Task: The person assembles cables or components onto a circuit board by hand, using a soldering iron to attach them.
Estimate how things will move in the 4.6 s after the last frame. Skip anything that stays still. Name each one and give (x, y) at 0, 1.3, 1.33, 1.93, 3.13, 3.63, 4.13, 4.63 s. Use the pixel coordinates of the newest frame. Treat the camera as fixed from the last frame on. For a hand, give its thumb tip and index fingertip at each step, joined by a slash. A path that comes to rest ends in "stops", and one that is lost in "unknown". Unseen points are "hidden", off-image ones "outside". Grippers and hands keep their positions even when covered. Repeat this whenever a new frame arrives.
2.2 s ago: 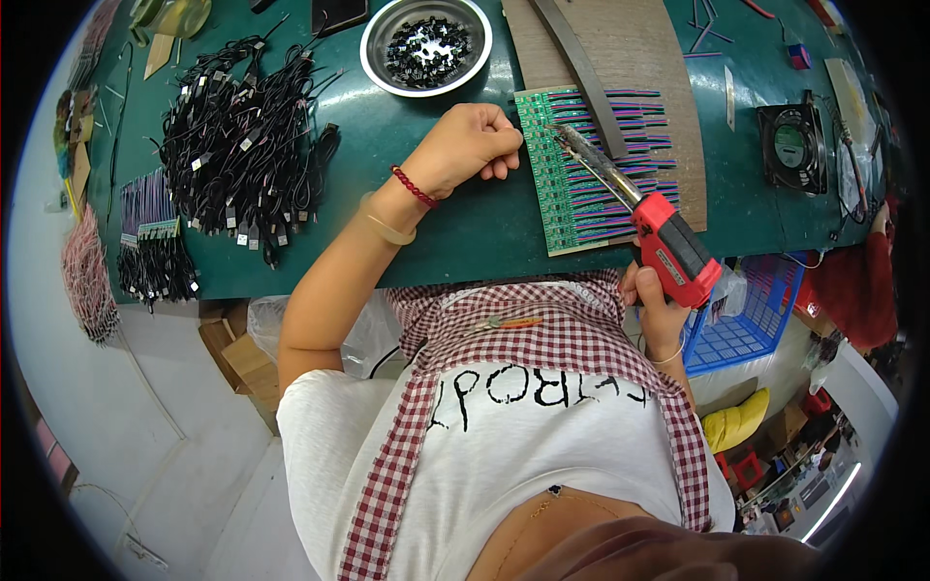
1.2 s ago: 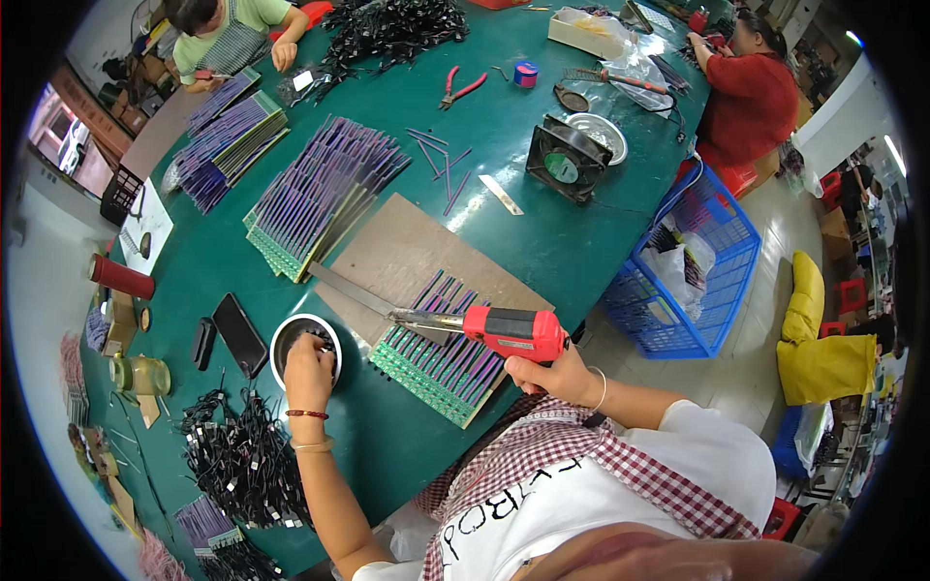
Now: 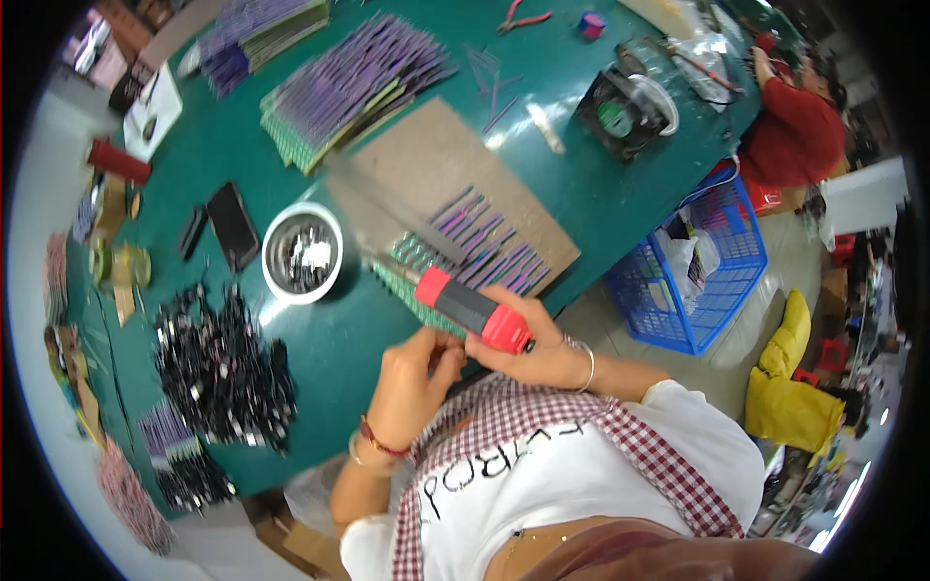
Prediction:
red soldering gun: (443, 293) (535, 286) (535, 287) (540, 288) (560, 261) (565, 249) (566, 246) (568, 239)
left hand: (458, 349)/(454, 349) (406, 290)/(401, 300) (406, 290)/(400, 299) unknown
right hand: (474, 346)/(473, 302) (543, 334)/(539, 312) (543, 335)/(539, 314) (545, 333)/(540, 312) (560, 311)/(551, 287) (567, 299)/(555, 276) (570, 294)/(556, 273) (572, 289)/(555, 267)

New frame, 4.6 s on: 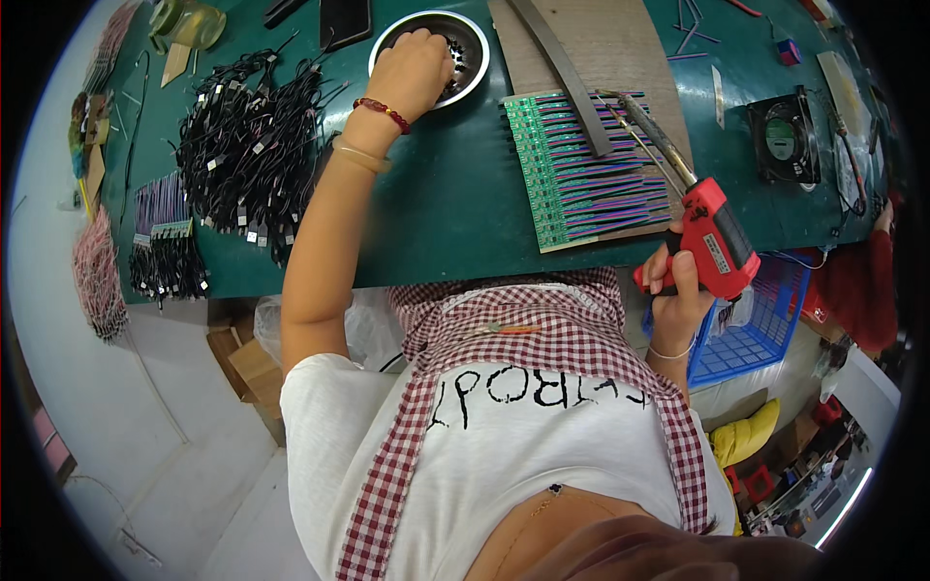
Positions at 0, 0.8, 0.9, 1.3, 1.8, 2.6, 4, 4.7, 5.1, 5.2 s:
red soldering gun: (706, 205) (709, 186) (697, 173) (640, 169) (578, 176) (654, 231) (642, 237) (659, 239) (686, 228) (692, 228)
left hand: (448, 61)/(438, 57) (463, 88)/(465, 90) (513, 144)/(520, 149) (574, 225)/(574, 202) (552, 241)/(551, 243) (516, 164)/(503, 174) (521, 165)/(504, 170) (519, 164)/(504, 173) (453, 63)/(442, 53) (451, 63)/(439, 58)
right hand: (685, 252)/(676, 221) (687, 239)/(674, 207) (665, 232)/(657, 199) (585, 244)/(599, 203) (565, 243)/(588, 202) (637, 275)/(637, 245) (622, 282)/(626, 260) (636, 283)/(639, 250) (660, 272)/(659, 240) (664, 273)/(663, 240)

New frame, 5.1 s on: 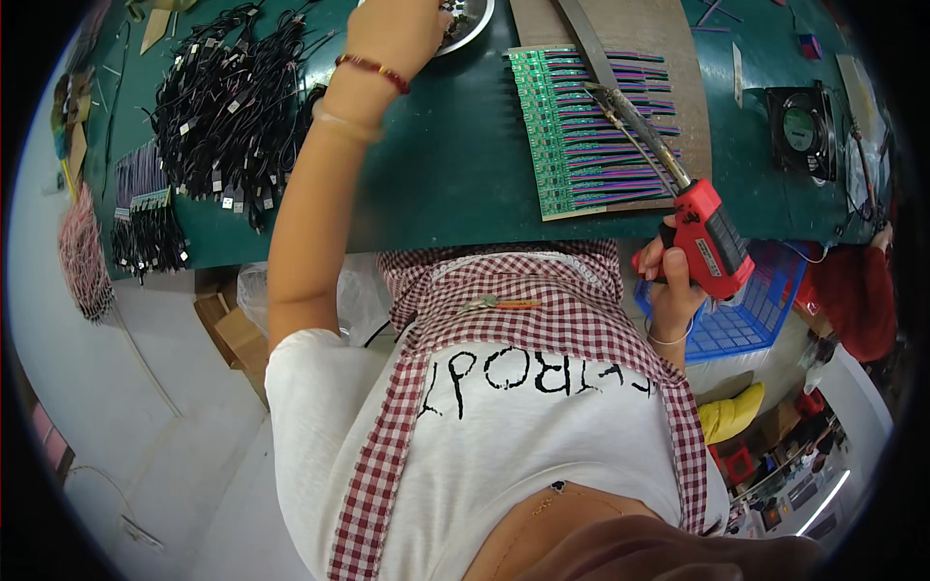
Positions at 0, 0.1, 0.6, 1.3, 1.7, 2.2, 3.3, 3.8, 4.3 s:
red soldering gun: (699, 206) (705, 207) (726, 187) (662, 186) (649, 164) (664, 198) (652, 228) (652, 231) (707, 227)
small black component: hidden hidden (470, 38) (589, 227) (588, 227) (523, 136) (524, 130) (524, 131) hidden
left hand: (451, 11)/(440, 1) (450, 12)/(436, 6) (465, 43)/(467, 40) (587, 206)/(589, 208) (576, 225)/(577, 216) (519, 133)/(509, 141) (525, 134)/(507, 140) (522, 135)/(507, 140) (502, 110)/(492, 118)
right hand: (669, 251)/(669, 215) (673, 252)/(673, 216) (692, 241)/(686, 198) (592, 235)/(605, 212) (594, 231)/(600, 217) (641, 249)/(644, 215) (627, 272)/(631, 251) (625, 277)/(628, 257) (674, 268)/(671, 234)

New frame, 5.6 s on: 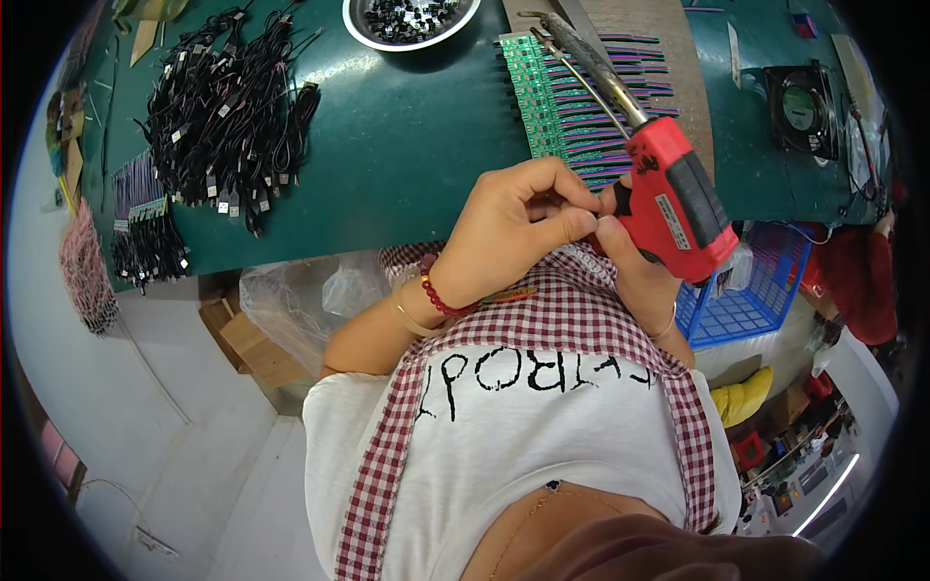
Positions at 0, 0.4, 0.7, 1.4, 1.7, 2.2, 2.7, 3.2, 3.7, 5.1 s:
red soldering gun: (661, 150) (635, 162) (669, 188) (653, 219) (653, 224) (653, 227) (681, 220) (710, 216) (733, 200) (665, 170)
small black component: (597, 215) (579, 220) (527, 143) (524, 129) (525, 129) (525, 131) (524, 131) hidden hidden hidden
left hand: (591, 220)/(591, 205) (561, 212)/(558, 206) (520, 144)/(516, 151) (524, 132)/(508, 140) (523, 131)/(507, 139) (521, 135)/(510, 141) (524, 134)/(509, 141) outside/(421, 1) outside/(422, 6) (519, 160)/(520, 168)
right hand: (599, 226)/(623, 177) (594, 223)/(598, 206) (641, 240)/(647, 207) (626, 267)/(631, 245) (626, 271)/(630, 253) (622, 274)/(628, 254) (648, 265)/(649, 247) (679, 257)/(680, 220) (696, 243)/(694, 204) (618, 230)/(619, 220)

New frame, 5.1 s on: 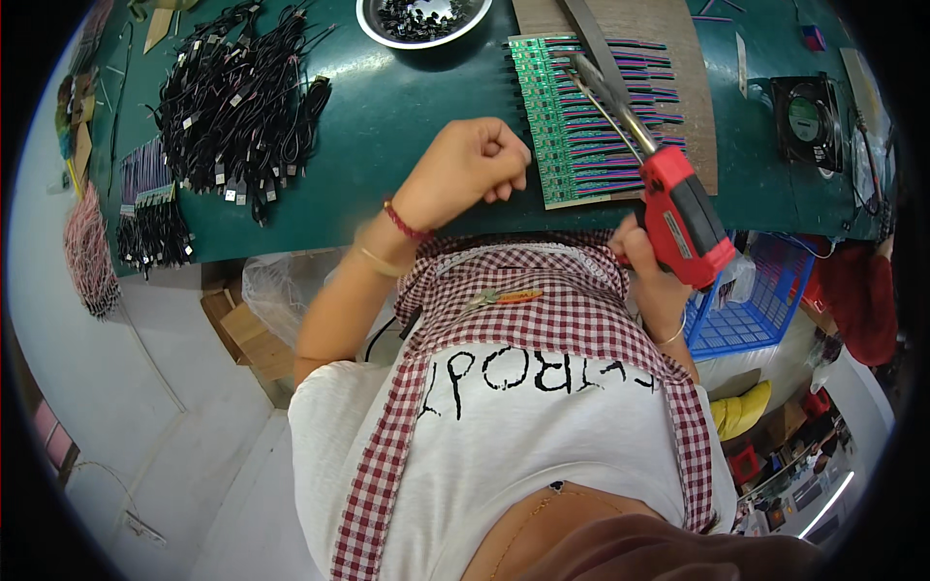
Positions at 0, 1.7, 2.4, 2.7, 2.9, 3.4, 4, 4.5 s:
red soldering gun: (668, 174) (673, 243) (712, 231) (721, 227) (725, 215) (741, 199) (641, 171) (674, 218)
small black component: hidden hidden hidden hidden hidden hidden (589, 234) (532, 165)
right hand: (620, 233)/(621, 223) (638, 285)/(638, 273) (686, 275)/(680, 236) (694, 266)/(688, 230) (695, 259)/(691, 218) (697, 246)/(697, 208) (594, 236)/(601, 216) (643, 264)/(649, 241)

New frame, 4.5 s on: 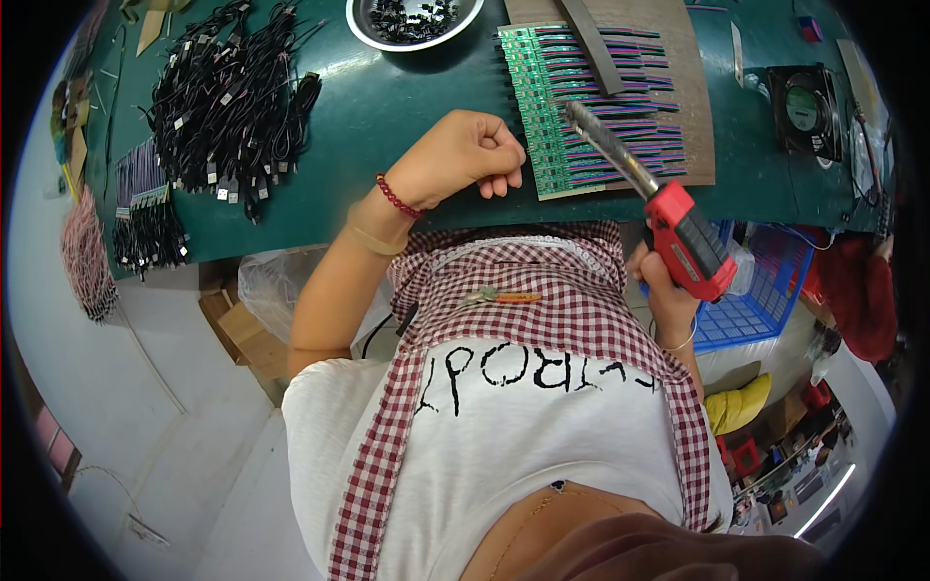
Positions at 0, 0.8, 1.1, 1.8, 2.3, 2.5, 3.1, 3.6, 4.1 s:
red soldering gun: (671, 209) (656, 237) (654, 238) (652, 244) (673, 239) (688, 237) (726, 232) (733, 212) (654, 149)
right hand: (641, 256)/(646, 232) (628, 279)/(631, 270) (626, 281)/(630, 272) (625, 284)/(629, 275) (643, 281)/(644, 266) (656, 278)/(652, 253) (701, 270)/(690, 229) (707, 261)/(690, 209) (598, 232)/(622, 176)

